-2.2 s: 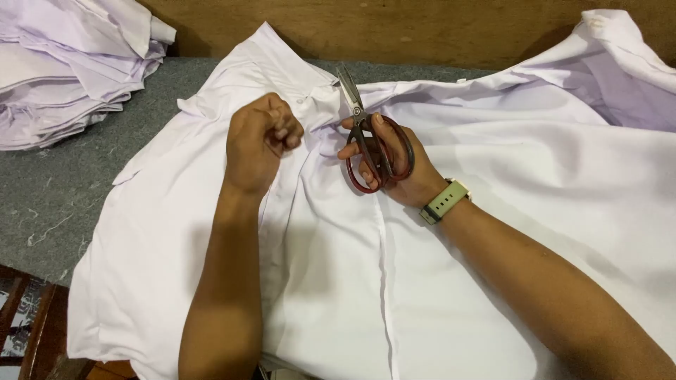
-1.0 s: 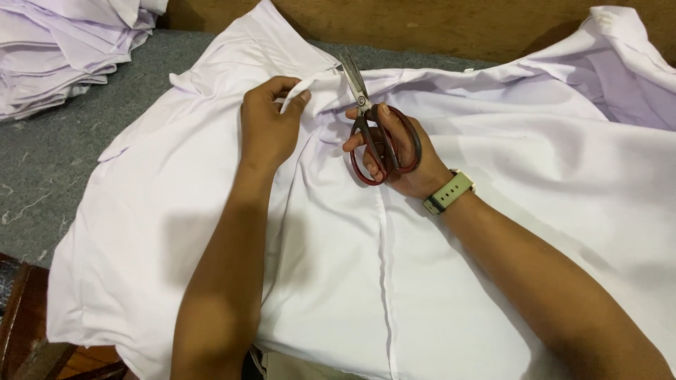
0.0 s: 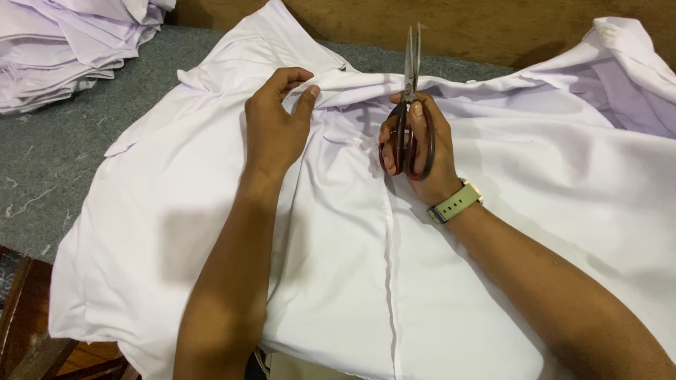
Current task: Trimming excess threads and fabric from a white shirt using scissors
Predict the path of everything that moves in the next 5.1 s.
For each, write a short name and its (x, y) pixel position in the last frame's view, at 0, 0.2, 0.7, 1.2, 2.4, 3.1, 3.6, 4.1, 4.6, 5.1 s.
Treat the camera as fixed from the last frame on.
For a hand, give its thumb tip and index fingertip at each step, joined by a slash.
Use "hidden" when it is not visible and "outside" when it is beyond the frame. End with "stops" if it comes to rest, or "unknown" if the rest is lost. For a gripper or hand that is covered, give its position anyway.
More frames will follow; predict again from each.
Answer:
scissors with dark red handles: (409, 106) (414, 104) (371, 128) (363, 132) (368, 125) (369, 126) (367, 125) (374, 116) (369, 129) (377, 119)
left hand: (314, 89)/(312, 80) (312, 87)/(314, 87) (307, 86)/(307, 68) (314, 85)/(306, 67) (330, 91)/(315, 84) (329, 92)/(314, 86) (329, 92)/(315, 84) (320, 104)/(313, 81) (325, 102)/(322, 89) (326, 100)/(322, 84)
right hand: (415, 104)/(393, 103) (414, 106)/(400, 104) (367, 149)/(375, 116) (364, 155)/(370, 120) (369, 150)/(374, 114) (371, 150)/(375, 116) (371, 149)/(373, 114) (370, 124)/(377, 97) (376, 129)/(366, 108) (372, 139)/(378, 96)

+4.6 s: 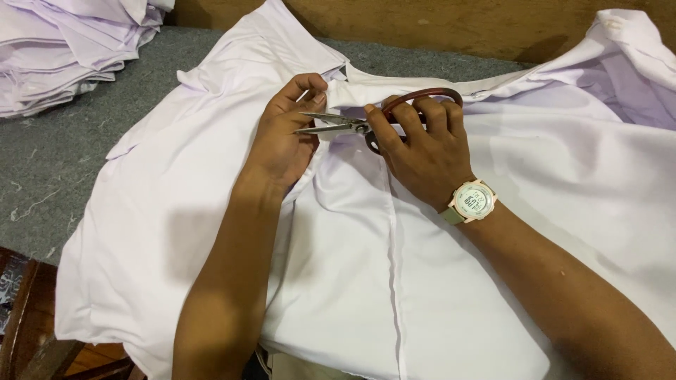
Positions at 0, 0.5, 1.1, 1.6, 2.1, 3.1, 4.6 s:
scissors with dark red handles: (370, 127) (379, 117) (383, 112) (386, 111) stops
left hand: (325, 100)/(322, 87) (326, 98)/(322, 82) (331, 103)/(317, 84) (346, 110)/(327, 87) stops
right hand: (377, 127)/(367, 106) (374, 137)/(379, 93) (381, 130)/(384, 88) (383, 129)/(391, 91) stops

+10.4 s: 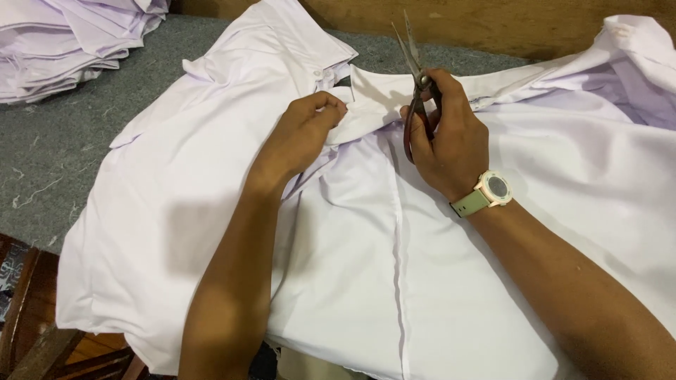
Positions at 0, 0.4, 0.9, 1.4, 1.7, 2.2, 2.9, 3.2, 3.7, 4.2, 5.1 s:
left hand: (339, 111)/(345, 121) (350, 137)/(350, 116) (355, 107)/(359, 77) (357, 112)/(367, 105) (350, 98)/(353, 99) (347, 101)/(362, 80) (336, 61)/(340, 56) (376, 89)/(348, 72) (367, 64)/(356, 98) (370, 55)/(364, 63) (372, 61)/(344, 95)

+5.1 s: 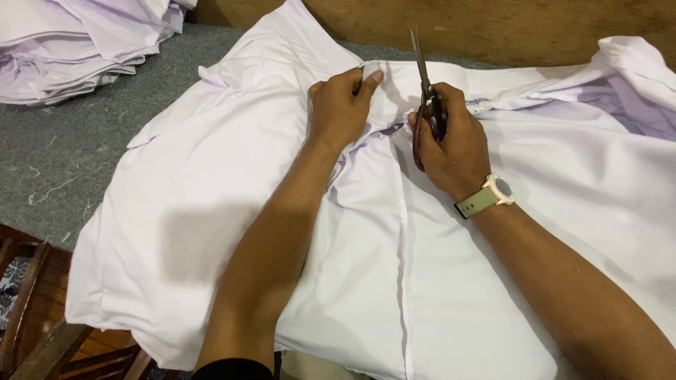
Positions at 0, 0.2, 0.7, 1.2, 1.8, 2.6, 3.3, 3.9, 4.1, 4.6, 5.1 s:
scissors with dark red handles: (428, 98) (429, 98) (427, 98) (425, 99) (405, 120) (405, 121) (405, 119) (406, 125) (404, 117) stops
left hand: (380, 70)/(352, 102) (372, 65)/(347, 101) (381, 80)/(362, 100) (372, 73)/(374, 56) (380, 107)/(382, 64) (367, 74)/(363, 84) (304, 80)/(300, 23) (365, 108)/(363, 103) (363, 81)/(361, 90) (301, 43)/(308, 48) (292, 50)/(301, 46)
right hand: (424, 120)/(431, 92) (425, 121)/(431, 92) (421, 119)/(431, 93) (421, 122)/(428, 93) (408, 140)/(407, 109) (403, 142)/(408, 108) (409, 142)/(409, 108) (404, 137)/(406, 109) (412, 143)/(408, 108) (412, 145)/(409, 108) (405, 142)/(407, 109)

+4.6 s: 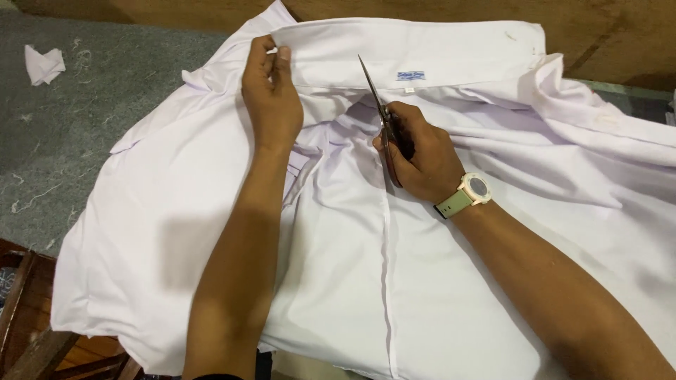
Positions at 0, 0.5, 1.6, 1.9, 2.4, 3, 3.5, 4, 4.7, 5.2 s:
scissors with dark red handles: (384, 118) (384, 119) (382, 121) (381, 122) (378, 123) (377, 122) (377, 123) stops
left hand: (281, 46)/(288, 51) (274, 54)/(282, 50) (306, 56)/(297, 91) (305, 52)/(288, 94) (337, 69)/(346, 77) (357, 92)/(357, 86) (349, 86)/(350, 73) (348, 79)/(343, 70) (344, 77)/(341, 65) (339, 75)/(342, 77)
right hand: (394, 145)/(389, 108) (387, 142)/(388, 110) (379, 144)/(386, 110) (382, 145)/(384, 113) (383, 146)/(383, 112) (380, 147)/(382, 113) (381, 147)/(382, 113) (376, 146)/(381, 114) stops

